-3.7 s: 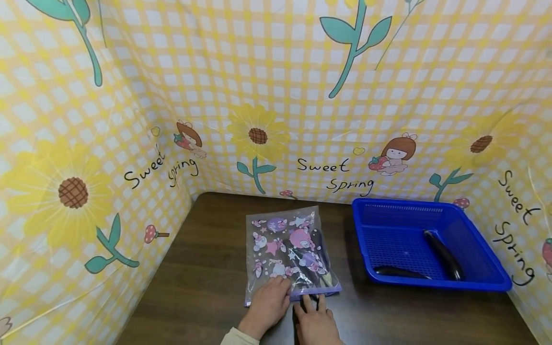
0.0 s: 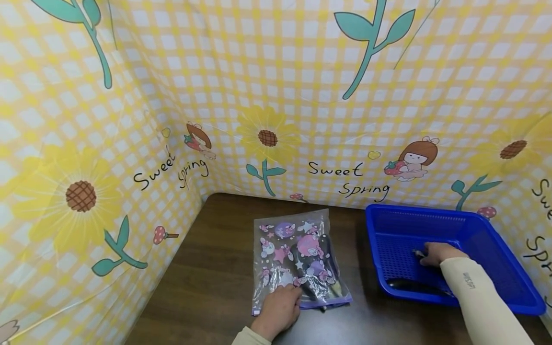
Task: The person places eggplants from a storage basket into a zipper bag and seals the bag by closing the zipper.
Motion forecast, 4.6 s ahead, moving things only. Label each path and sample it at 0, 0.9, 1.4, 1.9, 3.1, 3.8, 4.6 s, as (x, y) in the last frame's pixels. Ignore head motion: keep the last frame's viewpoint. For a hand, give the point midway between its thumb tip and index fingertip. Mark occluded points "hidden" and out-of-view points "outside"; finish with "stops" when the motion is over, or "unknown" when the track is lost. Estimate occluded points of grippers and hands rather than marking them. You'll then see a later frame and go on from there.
curved dark purple eggplant: (433, 259) (438, 257) (428, 256) (422, 257) (397, 264) (349, 311) (315, 332)
right hand: (411, 257) (405, 239) (416, 246) (409, 257) (385, 261) (344, 311) (314, 330)

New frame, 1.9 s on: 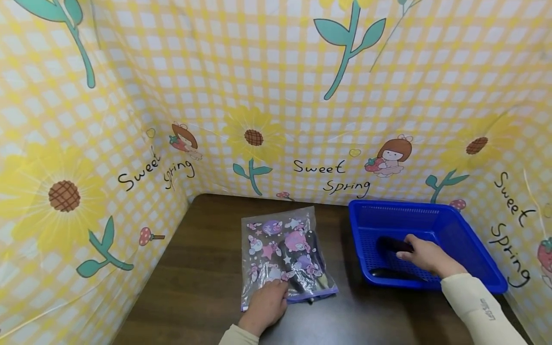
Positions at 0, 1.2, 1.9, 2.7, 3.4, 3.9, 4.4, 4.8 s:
curved dark purple eggplant: (399, 246) (376, 252) (334, 298) (303, 321) (298, 308) (295, 303) (296, 302) (292, 298)
right hand: (389, 247) (367, 251) (329, 301) (302, 321) (291, 309) (290, 305) (297, 313) (292, 312)

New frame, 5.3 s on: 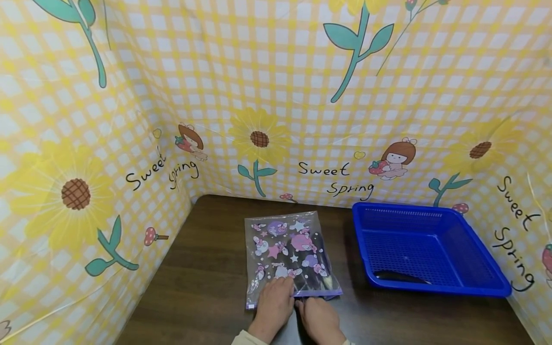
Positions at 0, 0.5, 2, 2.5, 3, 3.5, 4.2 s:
dark purple eggplant: (401, 277) (401, 277) (401, 277) (400, 276) (398, 275) (395, 273) (396, 264)
left hand: (281, 292) (281, 293) (269, 297) stops
right hand: (293, 306) (292, 306) (342, 281) (371, 265) (379, 272) (380, 272) (380, 263)

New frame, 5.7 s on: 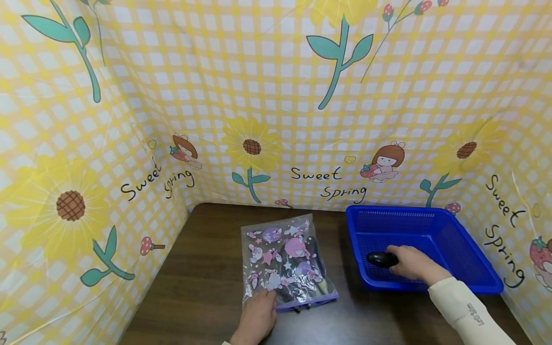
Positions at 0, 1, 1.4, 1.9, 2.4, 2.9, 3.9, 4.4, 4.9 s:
dark purple eggplant: (391, 261) (382, 263) (372, 278) (354, 298) (325, 323) (305, 333) (287, 316) stops
right hand: (376, 262) (369, 263) (359, 274) (339, 296) (313, 322) (297, 332) (279, 312) (275, 319) (280, 330)

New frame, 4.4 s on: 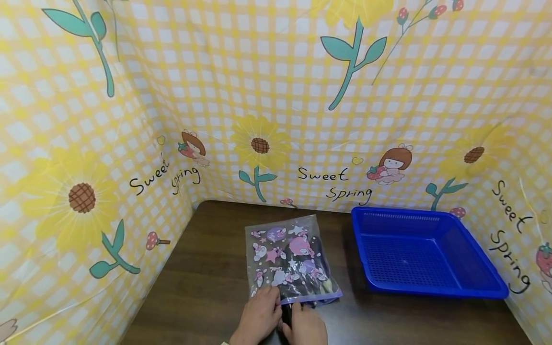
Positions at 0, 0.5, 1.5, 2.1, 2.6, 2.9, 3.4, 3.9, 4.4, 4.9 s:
dark purple eggplant: (288, 314) (289, 312) (288, 310) (286, 307) (282, 296) (280, 289) (277, 283) (275, 281) hidden hidden
right hand: (279, 317) (284, 328) (283, 313) (284, 319) (279, 317) (278, 308) (276, 309) (276, 306) (295, 312) (315, 293)

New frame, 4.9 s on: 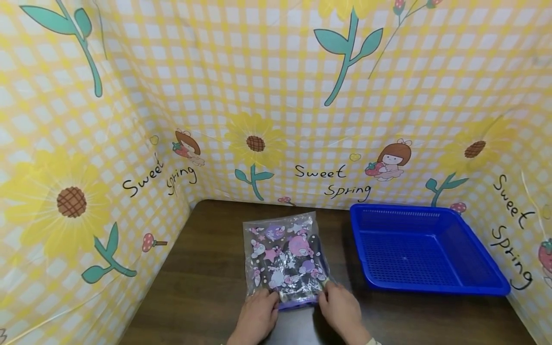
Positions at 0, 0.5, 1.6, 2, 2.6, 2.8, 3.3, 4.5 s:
left hand: (267, 305) (268, 296) (240, 303) (241, 305) (242, 305) (243, 306) (242, 306) (239, 298)
right hand: (313, 293) (306, 288) (249, 326) (239, 312) (243, 311) (246, 312) (267, 305) (329, 291)

